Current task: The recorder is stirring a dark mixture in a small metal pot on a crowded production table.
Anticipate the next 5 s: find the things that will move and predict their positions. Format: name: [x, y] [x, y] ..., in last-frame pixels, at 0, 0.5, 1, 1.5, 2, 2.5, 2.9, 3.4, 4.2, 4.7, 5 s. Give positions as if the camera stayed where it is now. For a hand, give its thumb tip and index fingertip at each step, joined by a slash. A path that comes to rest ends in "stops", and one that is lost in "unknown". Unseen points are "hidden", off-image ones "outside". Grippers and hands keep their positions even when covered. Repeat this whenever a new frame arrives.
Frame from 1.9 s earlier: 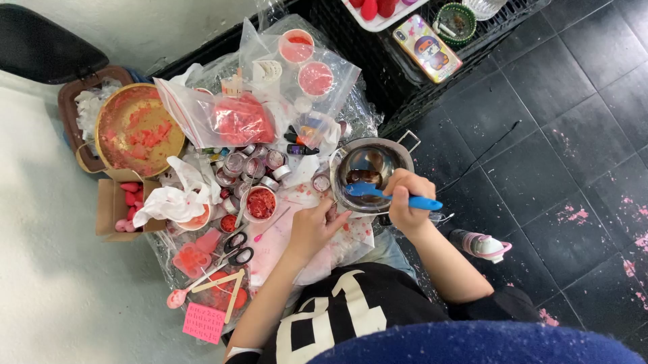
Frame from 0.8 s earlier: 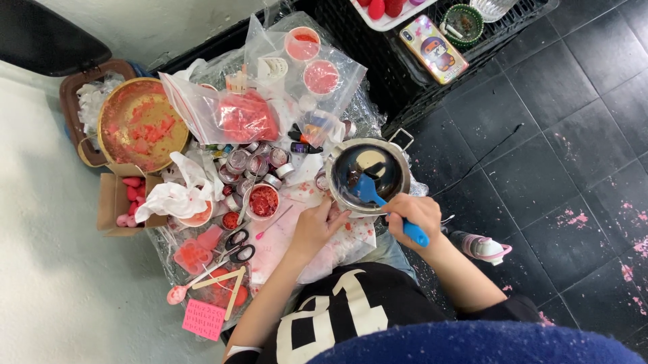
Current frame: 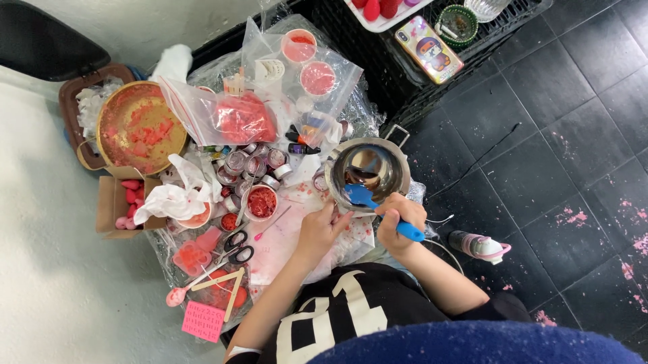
blue silicone spatula: [384, 211] [375, 211] [381, 203] [397, 190] [415, 192] [408, 177] [422, 173] [412, 173] [420, 168] stops
left hand: [351, 216]/[338, 204] [355, 217]/[343, 202] [357, 218]/[339, 218] [347, 214]/[329, 217] [348, 214]/[330, 214] [350, 218]/[334, 215] [345, 221]/[333, 199] [339, 217]/[329, 194] [355, 236]/[358, 226] [365, 244]/[370, 225] [387, 246]/[395, 221]
right hand: [390, 207]/[384, 209] [368, 206]/[373, 213] [392, 193]/[379, 200] [410, 199]/[411, 193] [432, 187]/[430, 191] [420, 174]/[419, 177] [439, 158]/[435, 163] [430, 160]/[426, 162] [436, 160]/[431, 162] stops

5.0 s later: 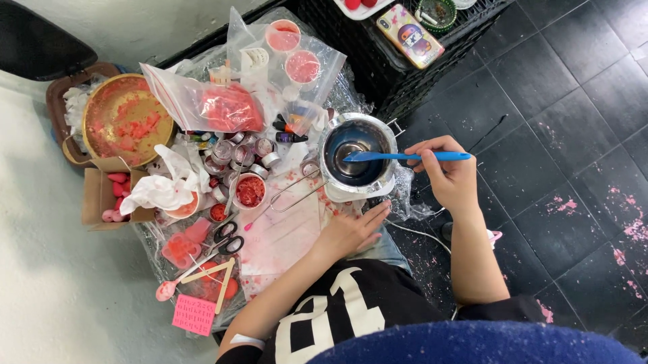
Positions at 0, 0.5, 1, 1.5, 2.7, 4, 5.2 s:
blue silicone spatula: [407, 157] [407, 157] [407, 151] [395, 164] [403, 168] [406, 152] [408, 148]
small steel pot with wire handle: [358, 154] [358, 154] [358, 154] [358, 154] [356, 163] [355, 164] [360, 169]
left hand: [379, 237]/[386, 212] [366, 232]/[372, 211] [355, 229]/[347, 224] [325, 204]/[312, 182] [331, 212]/[320, 189] [333, 218]/[322, 195] [333, 221]/[324, 198]
right hand: [425, 149]/[420, 149] [423, 149]/[419, 151] [425, 144]/[418, 143] [413, 154]/[406, 161] [410, 162]/[414, 162] [410, 144]/[420, 142] [411, 138]/[418, 135]

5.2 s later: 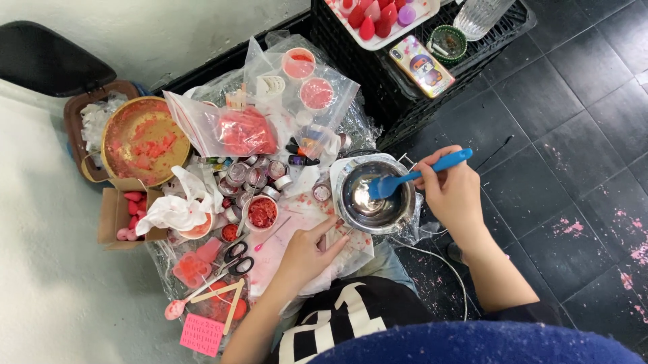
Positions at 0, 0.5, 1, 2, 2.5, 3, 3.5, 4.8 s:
blue silicone spatula: [420, 173] [392, 178] [397, 214] [404, 213] [430, 186] [424, 213] [443, 189] [420, 201]
left hand: [344, 242]/[336, 218] [344, 238]/[333, 215] [342, 239]/[334, 213] [340, 239]/[332, 212] [339, 239]/[332, 213] [340, 240]/[333, 212] [342, 239]/[334, 218] [340, 241]/[321, 243]
right hand: [424, 163]/[431, 161] [391, 182]/[394, 176] [399, 231]/[404, 227] [412, 218]/[415, 224] [460, 176]/[441, 180] [436, 206]/[434, 224] [447, 189]/[455, 176] [423, 216]/[423, 210]

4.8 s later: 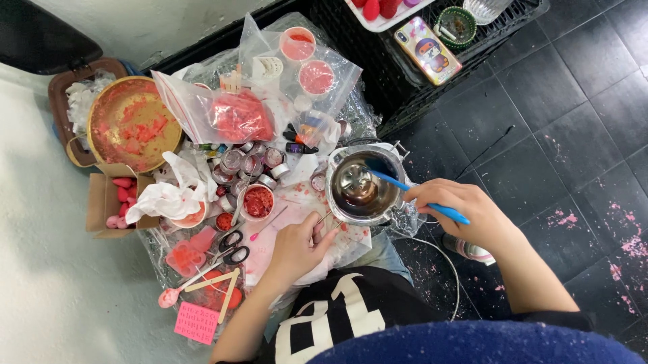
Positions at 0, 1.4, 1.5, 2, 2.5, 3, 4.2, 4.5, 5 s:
blue silicone spatula: [418, 195] [418, 201] [420, 199] [397, 223] [406, 207] [429, 197] [425, 205] [431, 203] [434, 201]
left hand: [336, 235]/[316, 236] [336, 231]/[313, 239] [337, 233]/[316, 240] [336, 228]/[313, 236] [339, 232]/[314, 239] [338, 233]/[318, 199] [366, 206]/[363, 202] [372, 207]/[371, 194] [363, 203]/[361, 199]
right hand: [421, 211]/[422, 205] [421, 205]/[425, 199] [425, 203]/[427, 199] [390, 235]/[404, 232] [421, 208]/[422, 205] [462, 196]/[451, 195] [450, 202]/[443, 204] [454, 200]/[447, 203] [456, 200]/[450, 202]

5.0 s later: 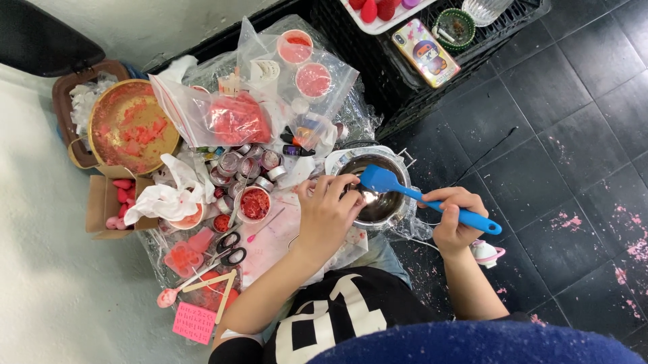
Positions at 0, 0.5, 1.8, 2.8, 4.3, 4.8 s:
blue silicone spatula: [430, 201] [425, 207] [423, 206] [420, 205] [411, 206] [415, 198]
left hand: [360, 203]/[357, 199] [372, 207]/[370, 190] [354, 194]/[359, 182] [357, 202]/[356, 199] [340, 222]/[313, 174] [332, 233]/[324, 210]
right hand: [452, 200]/[446, 202] [443, 207]/[438, 208] [432, 208]/[427, 207] [432, 199]/[428, 206] [419, 201]/[415, 203] [428, 187]/[419, 190]

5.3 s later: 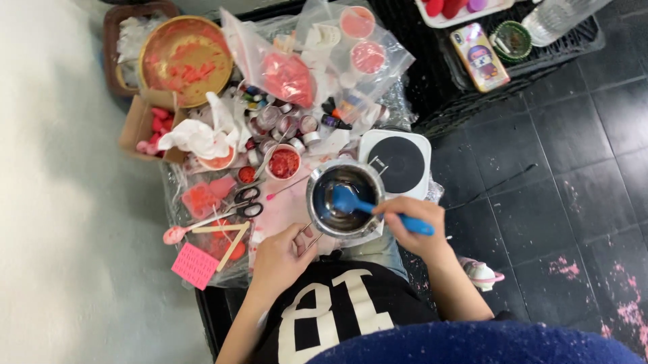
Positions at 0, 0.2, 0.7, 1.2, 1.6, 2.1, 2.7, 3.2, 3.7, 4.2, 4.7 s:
blue silicone spatula: [382, 212] [361, 221] [340, 233] [355, 217] [354, 228] [352, 216] [360, 206] [355, 206] [346, 212] stops
small steel pot with wire handle: [345, 199] [320, 215] [315, 218] [322, 217] [321, 215] [322, 214] [321, 211] stops
left hand: [315, 245]/[309, 232] [299, 264]/[292, 254] [307, 267]/[294, 251] [307, 269]/[294, 243] [304, 266]/[291, 238] [307, 263]/[295, 238] [307, 262]/[294, 236] [308, 261]/[295, 236] [260, 253]/[252, 252] [235, 249]/[230, 250] [237, 257]/[230, 256]
right hand: [385, 210]/[379, 210] [360, 210]/[359, 215] [339, 228]/[340, 228] [356, 205]/[354, 214] [355, 214]/[354, 224] [354, 197]/[351, 211] [361, 183]/[356, 199] [357, 185]/[351, 202] [347, 198]/[344, 206] stops

